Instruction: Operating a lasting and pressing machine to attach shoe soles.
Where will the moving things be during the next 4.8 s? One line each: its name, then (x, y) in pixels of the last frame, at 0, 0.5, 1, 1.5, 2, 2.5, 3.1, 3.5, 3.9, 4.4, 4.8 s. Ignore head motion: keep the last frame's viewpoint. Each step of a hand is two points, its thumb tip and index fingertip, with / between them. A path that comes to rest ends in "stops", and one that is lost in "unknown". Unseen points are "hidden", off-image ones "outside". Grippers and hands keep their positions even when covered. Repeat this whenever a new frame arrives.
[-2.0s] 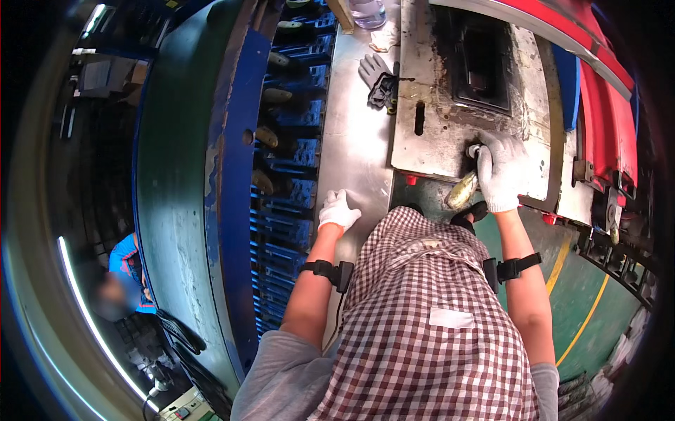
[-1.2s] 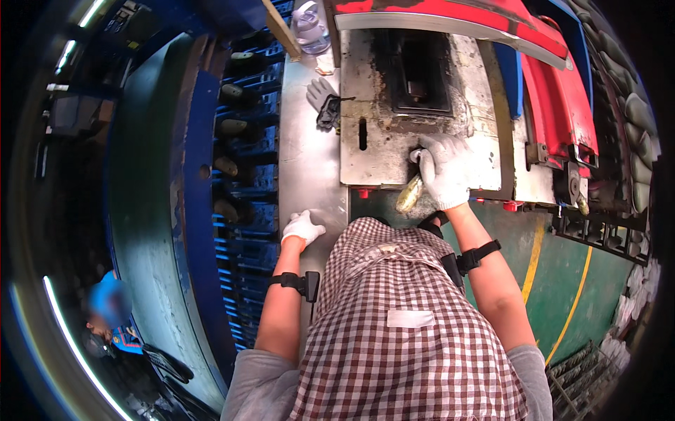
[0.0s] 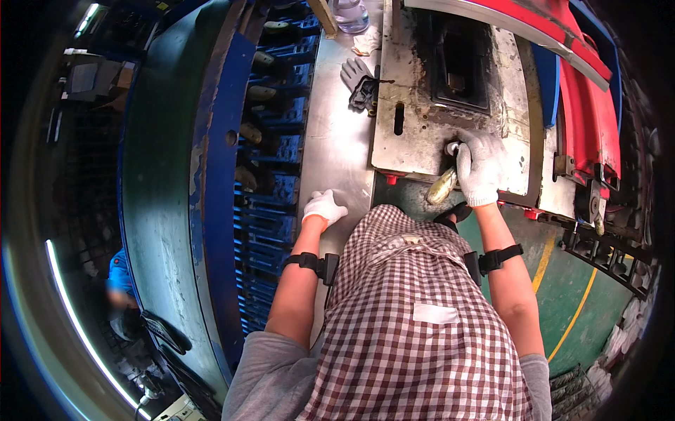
black shoe on a last: hidden hidden hidden hidden hidden hidden (249, 264) (253, 264) (300, 222) (450, 67) (449, 63)
red press lid: (522, 18) (522, 18) (522, 18) (522, 18) (522, 18) (522, 18) (522, 18) (522, 18) (522, 18) (522, 18) (551, 15)
right hand: (463, 145)/(462, 133) (465, 145)/(463, 132) (463, 145)/(462, 134) (463, 145)/(462, 133) (464, 146)/(463, 133) (464, 145)/(463, 134) (474, 149)/(469, 135) (476, 145)/(472, 134) (443, 163)/(440, 148) (452, 71)/(467, 43) (439, 68)/(452, 45)

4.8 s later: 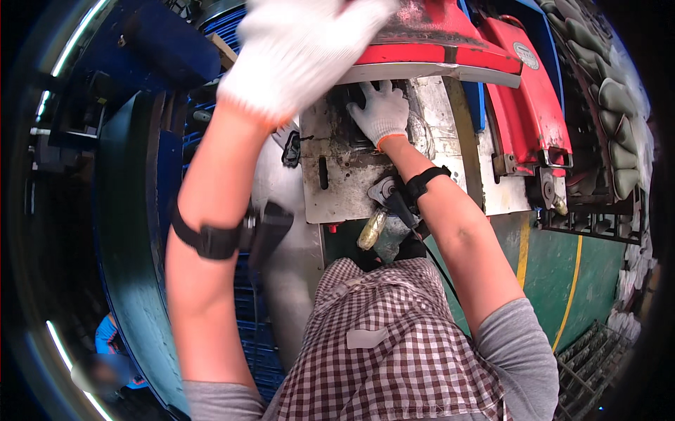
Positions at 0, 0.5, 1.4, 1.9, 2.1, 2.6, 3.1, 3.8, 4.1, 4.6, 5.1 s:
black shoe on a last: hidden hidden hidden hidden hidden (518, 123) (498, 140) (305, 220) (272, 252) (212, 250) (224, 241)
red press lid: (417, 32) (383, 73) (361, 83) (398, 113) stops
red press lid: (527, 95) (527, 95) (527, 95) (527, 95) (527, 95) (586, 46) (531, 11) (531, 11) (531, 11) hidden hidden
metal latch with brass-colored lever: (556, 196) (556, 196) (556, 196) (536, 204) (542, 206) (543, 202) stops
left hand: (382, 4)/outside (436, 83)/(411, 89) (405, 157)/(394, 149) (505, 187)/(516, 169) (522, 189)/(539, 175) (611, 82)/(619, 72) (427, 67)/(425, 63) (276, 240)/(311, 197) (259, 253)/(263, 243) (214, 253)/(202, 256) (306, 259)/(279, 246)
right hand: (355, 109)/(364, 79) (414, 230)/(409, 227) (483, 200)/(476, 198) (523, 219)/(533, 217) (533, 215)/(539, 208) (515, 117)/(526, 101) (536, 178)/(498, 161) (378, 219)/(353, 196) (369, 224)/(355, 198) (421, 194)/(410, 171) (432, 195)/(439, 185)

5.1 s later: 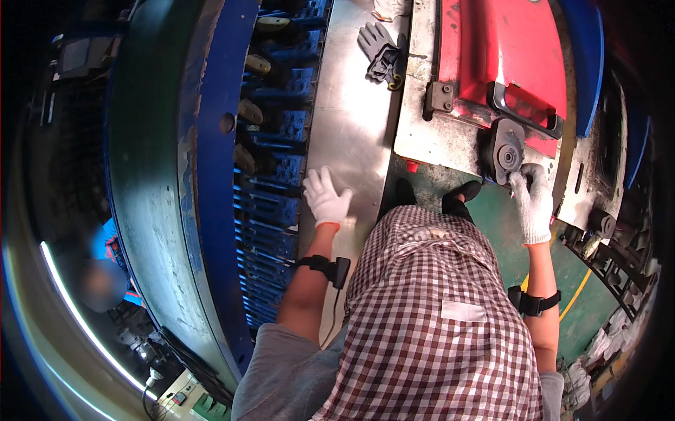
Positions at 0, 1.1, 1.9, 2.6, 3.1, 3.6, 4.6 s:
left hand: (347, 190)/(320, 169) (359, 173)/(322, 137) stops
right hand: (513, 176)/(522, 169) (502, 178)/(509, 171) (503, 178)/(511, 165) (504, 177)/(512, 167) (503, 177)/(512, 166) (504, 178)/(513, 170) (498, 182)/(506, 173)

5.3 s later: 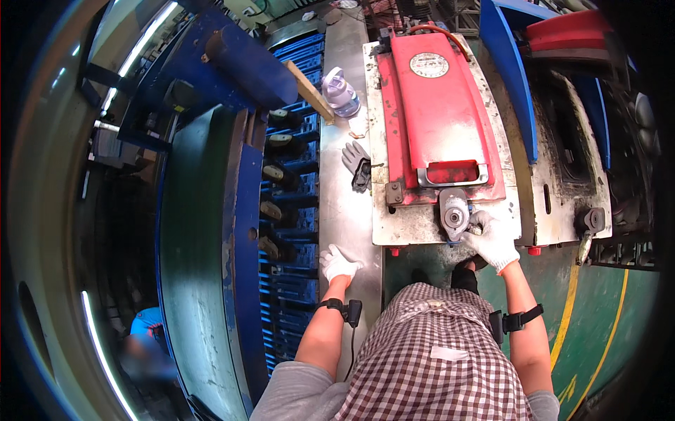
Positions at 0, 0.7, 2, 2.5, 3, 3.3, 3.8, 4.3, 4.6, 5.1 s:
black shoe on a last: hidden hidden (279, 329) (289, 319) (456, 187) (572, 137) (566, 113) (567, 127) hidden hidden
red press lid: hidden hidden hidden hidden hidden (613, 55) hidden hidden (609, 104) (571, 110)
left hand: (363, 265)/(329, 244) (352, 285)/(315, 273) (256, 327)/(268, 321) (297, 339)/(298, 324) (462, 266)/(449, 217) (566, 165)/(515, 105) unknown
right hand: (463, 237)/(473, 225) (471, 230)/(476, 220) (495, 230)/(497, 223) (485, 233)/(486, 226) (487, 265)/(490, 196) (582, 172)/(586, 139) (555, 147)/(563, 119) (581, 156)/(585, 143) (584, 239)/(580, 239) (594, 258)/(581, 261)

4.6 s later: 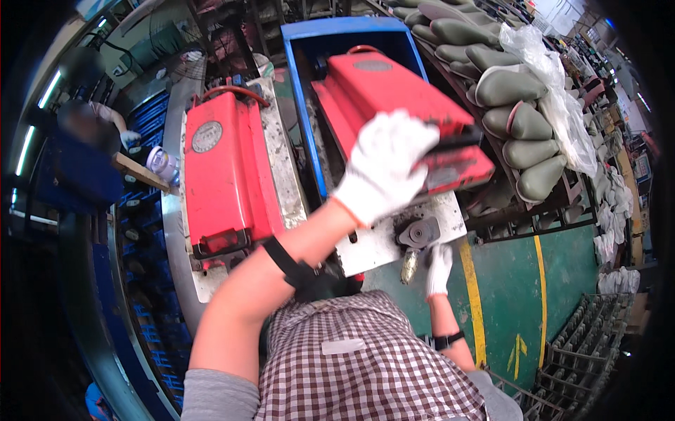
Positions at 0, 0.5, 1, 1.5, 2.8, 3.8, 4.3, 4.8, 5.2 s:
red press lid: (401, 116) (367, 135) (362, 140) stops
metal latch with brass-colored lever: (413, 250) (418, 246) (420, 238) stops
left hand: (402, 163)/(415, 131) (380, 219)/(394, 207) (309, 230)/(311, 211) (252, 258)/(237, 251) (253, 257)/(244, 247) stops
right hand: (424, 239)/(423, 238) (443, 251)/(427, 259) (377, 264)/(372, 267) (253, 294)/(263, 286) stops

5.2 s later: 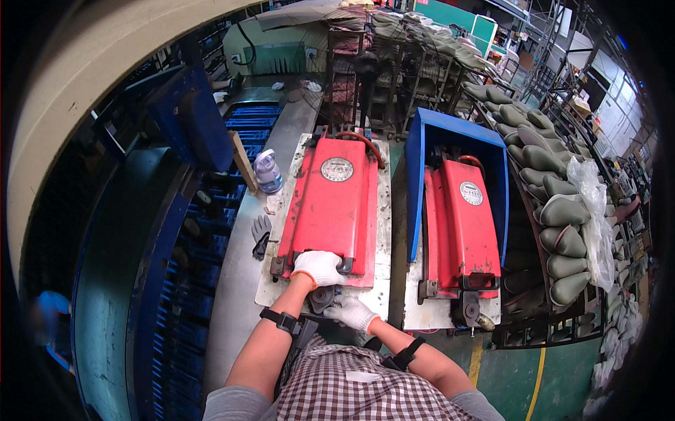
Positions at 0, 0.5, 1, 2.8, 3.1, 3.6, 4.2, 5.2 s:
black shoe on a last: hidden hidden hidden (338, 225) (309, 238) (221, 307) (181, 289) (185, 270)
right hand: (326, 312)/(327, 310) (326, 312)/(327, 310) (325, 310)/(327, 309) (333, 231)/(352, 209) (323, 251)/(322, 234) (320, 285)/(321, 273) (325, 287)/(327, 287) (277, 314)/(275, 292)

